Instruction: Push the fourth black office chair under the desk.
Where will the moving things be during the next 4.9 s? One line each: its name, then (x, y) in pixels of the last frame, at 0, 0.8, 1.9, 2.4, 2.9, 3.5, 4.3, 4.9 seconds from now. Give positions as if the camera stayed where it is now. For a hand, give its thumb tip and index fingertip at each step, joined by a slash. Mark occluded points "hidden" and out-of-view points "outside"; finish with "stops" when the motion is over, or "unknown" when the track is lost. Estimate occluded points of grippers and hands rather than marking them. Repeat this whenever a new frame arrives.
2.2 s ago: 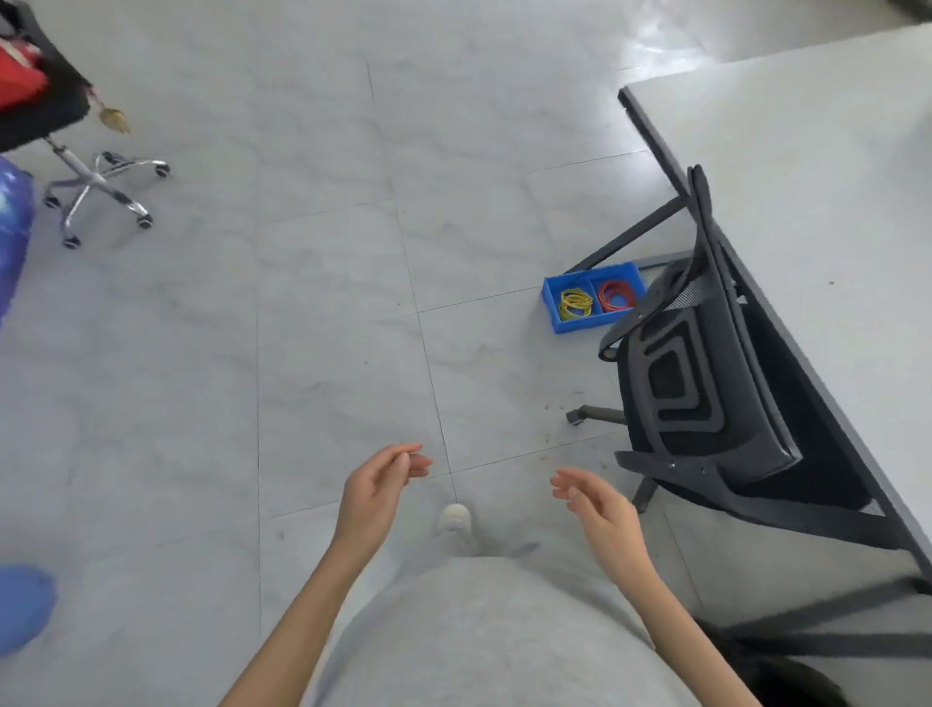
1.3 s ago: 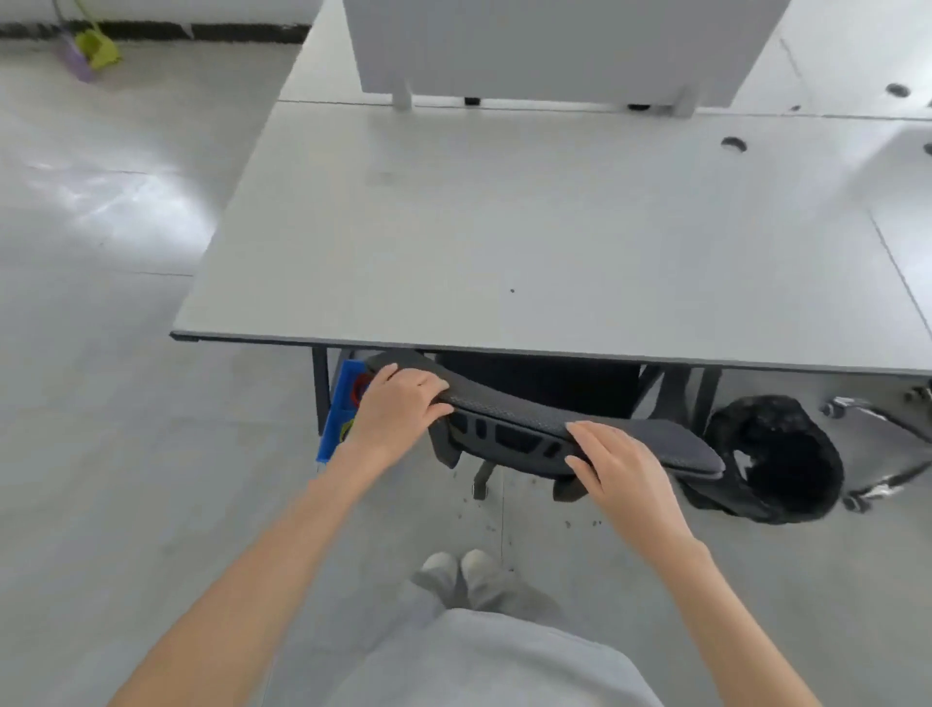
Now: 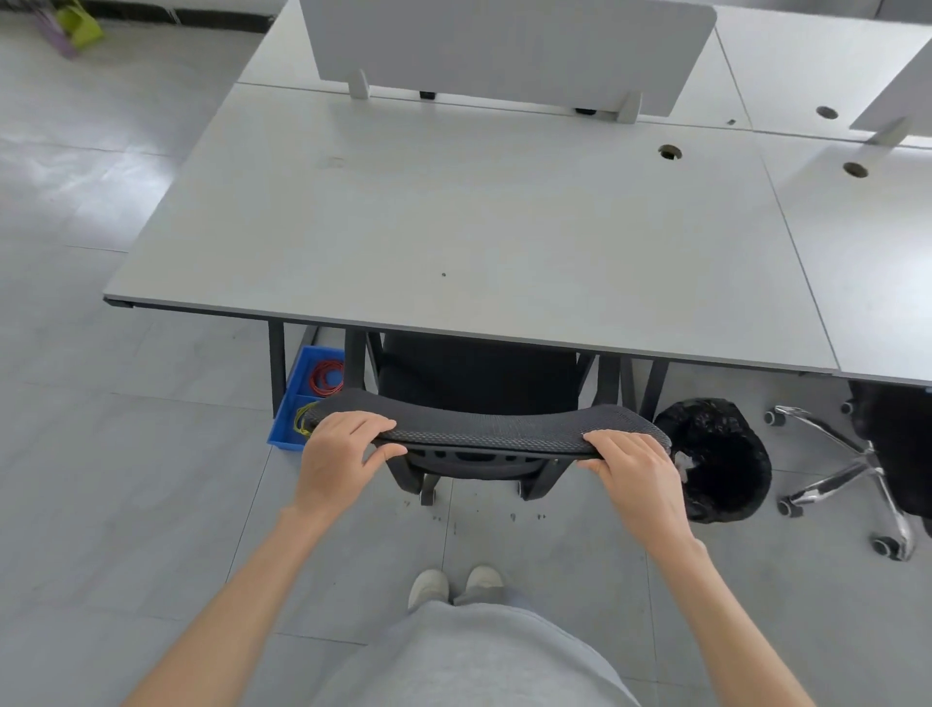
black mesh office chair: (481, 411) (473, 414) (332, 418) hidden hidden hidden hidden hidden
left hand: (408, 440)/(388, 430) (384, 453)/(375, 426) (0, 626)/(4, 595) outside outside outside outside outside
right hand: (580, 458)/(595, 448) (571, 465)/(580, 453) (246, 513)/(215, 511) outside outside (12, 52)/outside outside outside

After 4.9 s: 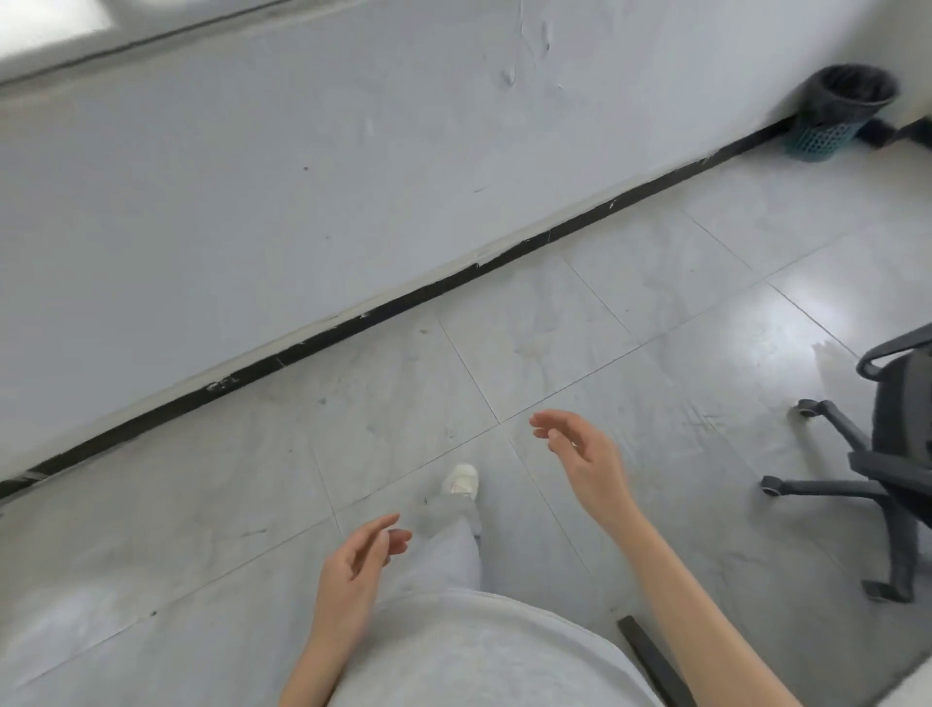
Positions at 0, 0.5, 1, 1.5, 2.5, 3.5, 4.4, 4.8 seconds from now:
black office chair with black seat: (900, 430) (900, 430) (900, 430) (900, 430) outside (900, 416) (876, 424) (892, 405)
left hand: (385, 536)/(404, 521) (595, 213)/(613, 208) (752, 134)/(770, 133) outside outside outside outside outside
right hand: (553, 435)/(534, 421) (678, 327)/(673, 302) (892, 181)/(894, 156) outside outside (927, 196)/(904, 225) (864, 238)/(875, 256) outside

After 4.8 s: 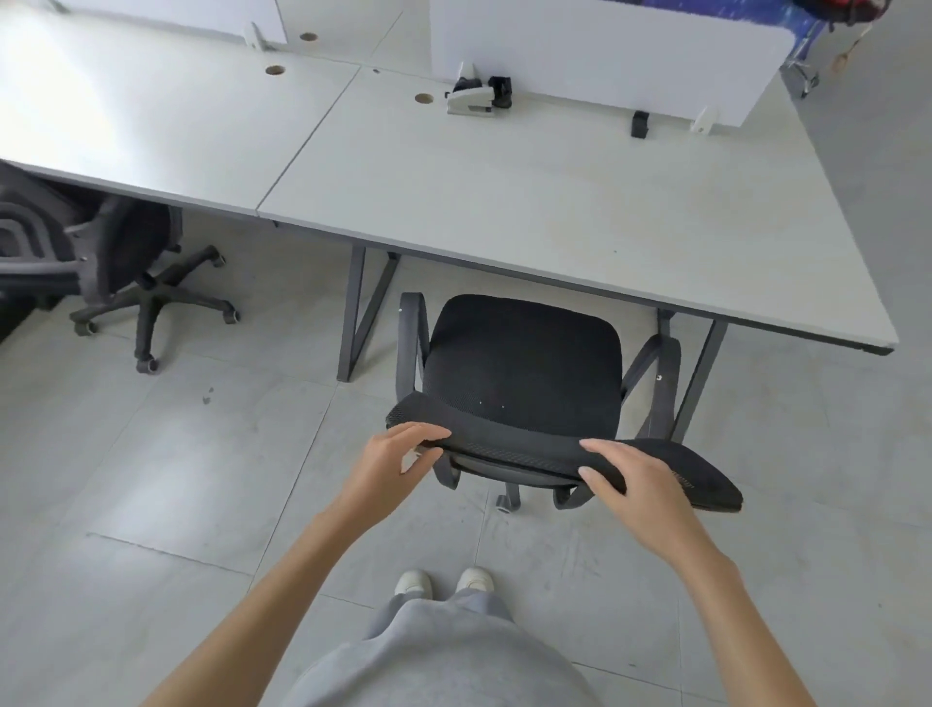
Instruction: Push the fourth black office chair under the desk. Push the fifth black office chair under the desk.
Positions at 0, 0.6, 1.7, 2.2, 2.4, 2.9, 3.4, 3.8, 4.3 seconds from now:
black office chair with black seat: (527, 401) (245, 295) stops
black office chair with grey mesh back: (87, 248) (87, 248) (87, 248) (87, 248) (71, 252) (89, 268) (98, 286) (114, 282) (117, 285)
left hand: (435, 448)/(446, 433) (81, 594)/(85, 569) outside outside outside outside outside outside outside
right hand: (584, 467)/(581, 437) (293, 501)/(267, 500) outside outside outside outside outside outside outside

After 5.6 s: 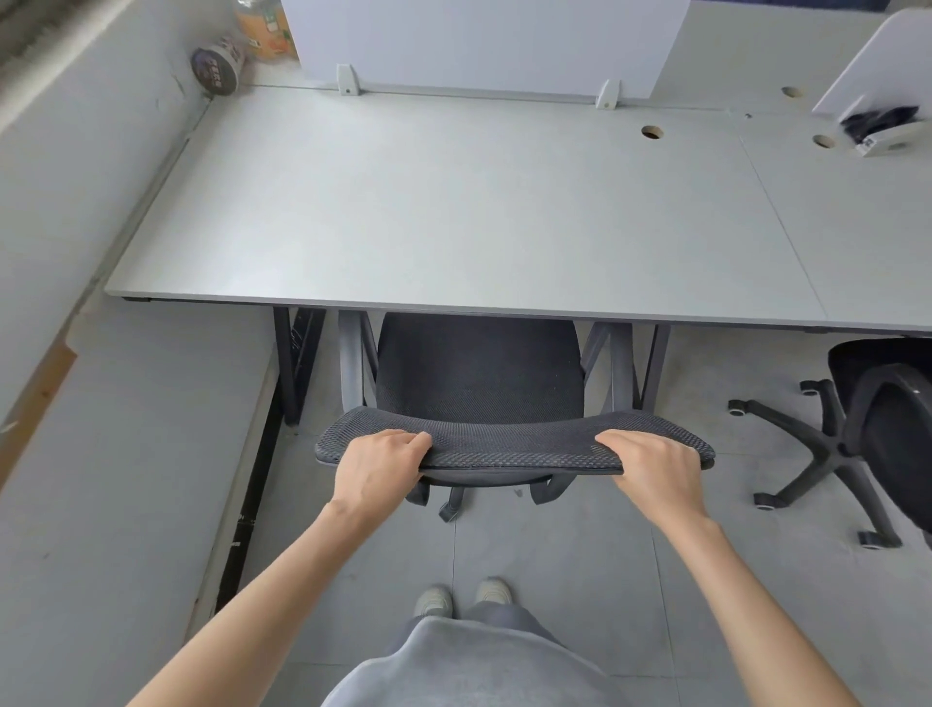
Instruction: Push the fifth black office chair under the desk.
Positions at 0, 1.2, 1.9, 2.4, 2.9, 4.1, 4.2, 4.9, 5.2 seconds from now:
black office chair with grey mesh back: (488, 408) (483, 393) (464, 428) (457, 392) (464, 378) (474, 355) stops
left hand: (392, 482)/(401, 473) (437, 490)/(442, 469) (328, 489)/(340, 496) (346, 396)/(350, 403) (376, 331)/(384, 338) (631, 544)/(660, 561) (714, 611)/(747, 638) outside outside
right hand: (626, 476)/(604, 448) (642, 417)/(615, 391) (608, 501)/(584, 497) (562, 400)/(549, 410) (573, 362)/(558, 351) outside outside outside outside

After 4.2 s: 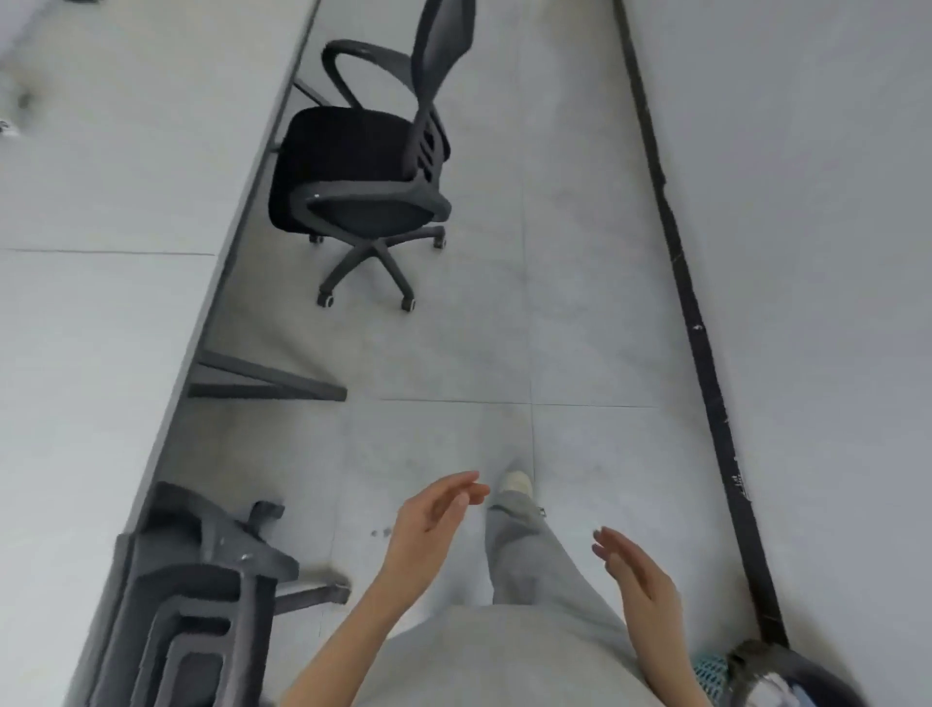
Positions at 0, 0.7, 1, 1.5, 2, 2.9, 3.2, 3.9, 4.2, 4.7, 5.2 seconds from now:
black office chair with black seat: (371, 160) (371, 160) (371, 160) (371, 160) (380, 154) (360, 156) (345, 144) (373, 165) (387, 175) (336, 180) (316, 179)
left hand: (464, 499)/(484, 481) (512, 208)/(526, 194) (577, 47)/(590, 38) (549, 17)/outside (483, 2)/outside (442, 40)/(434, 31) (377, 26)/(374, 30) (463, 46)/(464, 35) (465, 46)/(467, 60) (375, 66)/(371, 62) (332, 17)/(322, 39)
right hand: (609, 559)/(595, 535) (641, 167)/(635, 143) (662, 124)/(656, 104) outside outside outside outside outside (472, 3)/(458, 3) (399, 12)/(390, 5) (351, 12)/(340, 1)

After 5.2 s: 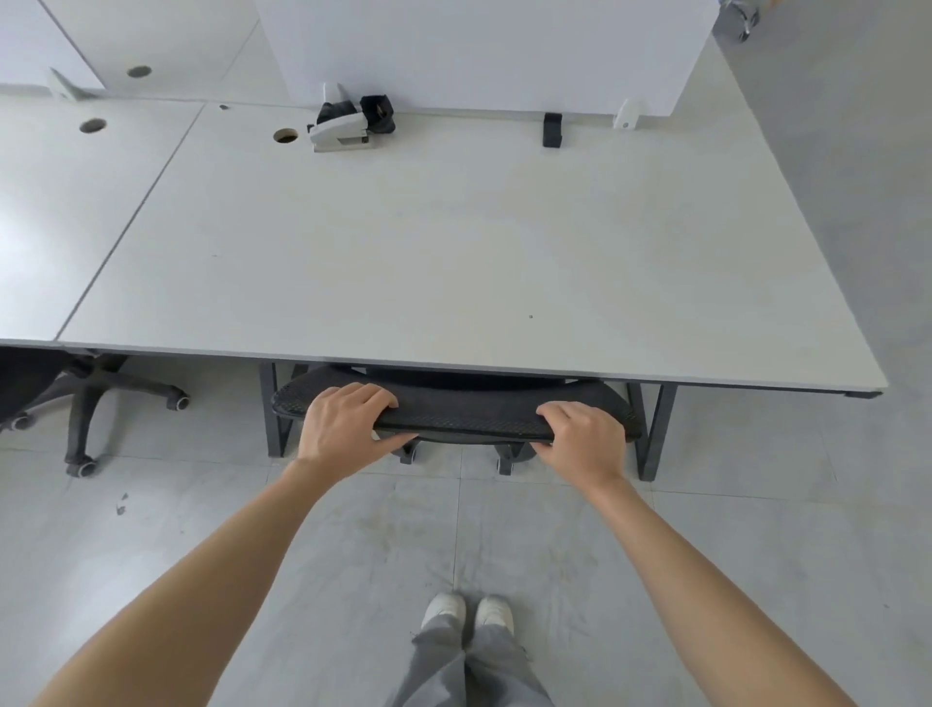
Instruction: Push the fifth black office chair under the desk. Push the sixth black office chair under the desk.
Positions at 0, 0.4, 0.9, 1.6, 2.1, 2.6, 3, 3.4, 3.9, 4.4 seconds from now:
left hand: (412, 430)/(388, 415) (409, 431)/(387, 413) (387, 439)/(397, 418) (683, 572)/(713, 590) (926, 527)/outside outside outside outside outside outside
right hand: (539, 451)/(544, 431) (541, 449)/(543, 426) (544, 453)/(545, 426) outside outside outside outside outside outside outside

